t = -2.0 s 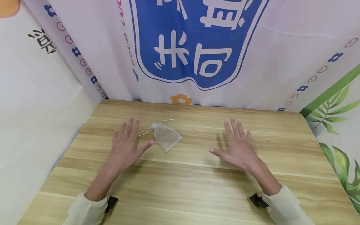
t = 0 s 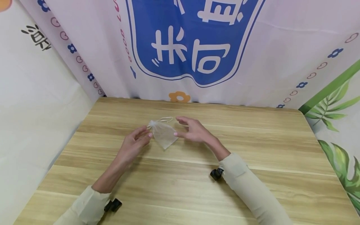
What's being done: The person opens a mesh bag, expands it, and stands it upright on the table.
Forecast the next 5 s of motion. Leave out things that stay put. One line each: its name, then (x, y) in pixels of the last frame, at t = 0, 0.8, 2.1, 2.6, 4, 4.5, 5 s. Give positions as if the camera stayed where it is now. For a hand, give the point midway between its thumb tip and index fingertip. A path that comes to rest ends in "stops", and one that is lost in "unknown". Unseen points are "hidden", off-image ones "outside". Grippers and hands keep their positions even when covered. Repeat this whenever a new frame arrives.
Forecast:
small sheer white mesh drawstring bag: (164, 134) (167, 137) (189, 139) (194, 139) (198, 138) (199, 138) (198, 141)
left hand: (144, 130) (149, 132) (177, 128) (186, 127) (185, 125) (187, 125) (189, 127)
right hand: (170, 126) (164, 128) (190, 128) (195, 128) (202, 125) stops

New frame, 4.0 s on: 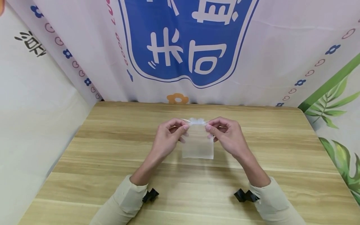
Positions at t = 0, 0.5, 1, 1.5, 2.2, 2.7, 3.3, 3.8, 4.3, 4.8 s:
small sheer white mesh drawstring bag: (197, 140) (198, 140) (197, 143) (199, 142) (198, 141) (197, 140) (196, 142) (195, 147) (196, 151) (200, 148)
left hand: (184, 127) (186, 127) (188, 129) (186, 127) (184, 125) (178, 119) (186, 129) (188, 132) (192, 135) (193, 140)
right hand: (201, 127) (201, 127) (200, 129) (204, 127) (203, 126) (203, 127) (199, 131) (200, 129) (198, 138) (199, 136)

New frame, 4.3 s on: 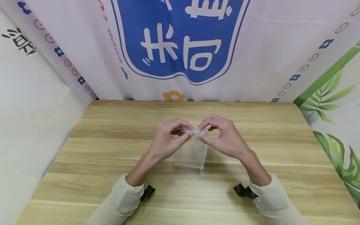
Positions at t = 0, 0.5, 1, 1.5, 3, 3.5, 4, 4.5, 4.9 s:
small sheer white mesh drawstring bag: (192, 148) (196, 145) (197, 143) (197, 143) (196, 141) (195, 148) (194, 152) (194, 147) (196, 149)
left hand: (188, 132) (189, 137) (185, 136) (186, 136) (185, 136) (182, 136) (181, 139) (183, 135) (183, 135)
right hand: (194, 134) (195, 133) (201, 133) (200, 134) (198, 133) (200, 135) (200, 137) (199, 135) (201, 134)

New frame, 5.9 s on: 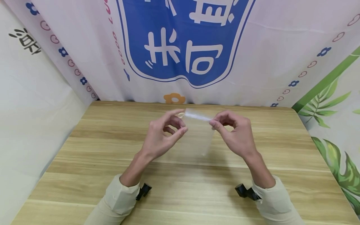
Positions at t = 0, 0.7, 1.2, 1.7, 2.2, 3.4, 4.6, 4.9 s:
small sheer white mesh drawstring bag: (195, 133) (196, 123) (198, 130) (197, 137) (197, 132) (201, 141) (194, 138) (194, 141)
left hand: (180, 121) (177, 123) (183, 128) (186, 130) (178, 122) (187, 131) (180, 126) (180, 128)
right hand: (207, 122) (212, 114) (198, 124) (195, 132) (203, 126) (200, 130) stops

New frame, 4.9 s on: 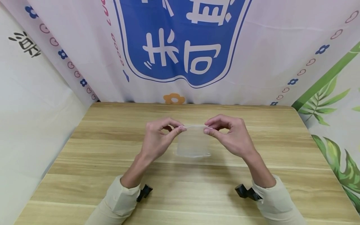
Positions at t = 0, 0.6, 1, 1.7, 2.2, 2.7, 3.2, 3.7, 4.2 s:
left hand: (179, 128) (184, 128) (183, 131) (179, 126) (181, 130) (183, 129) (185, 134) stops

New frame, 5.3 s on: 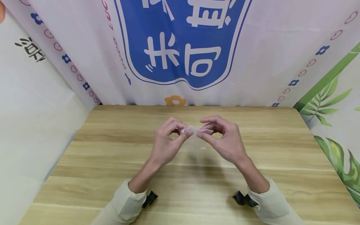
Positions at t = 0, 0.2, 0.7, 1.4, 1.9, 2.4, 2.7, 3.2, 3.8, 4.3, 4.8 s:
right hand: (195, 129) (195, 128) (198, 127) (196, 127) (197, 127) (196, 128) (200, 124) (198, 126) (196, 128) (201, 123) (203, 123)

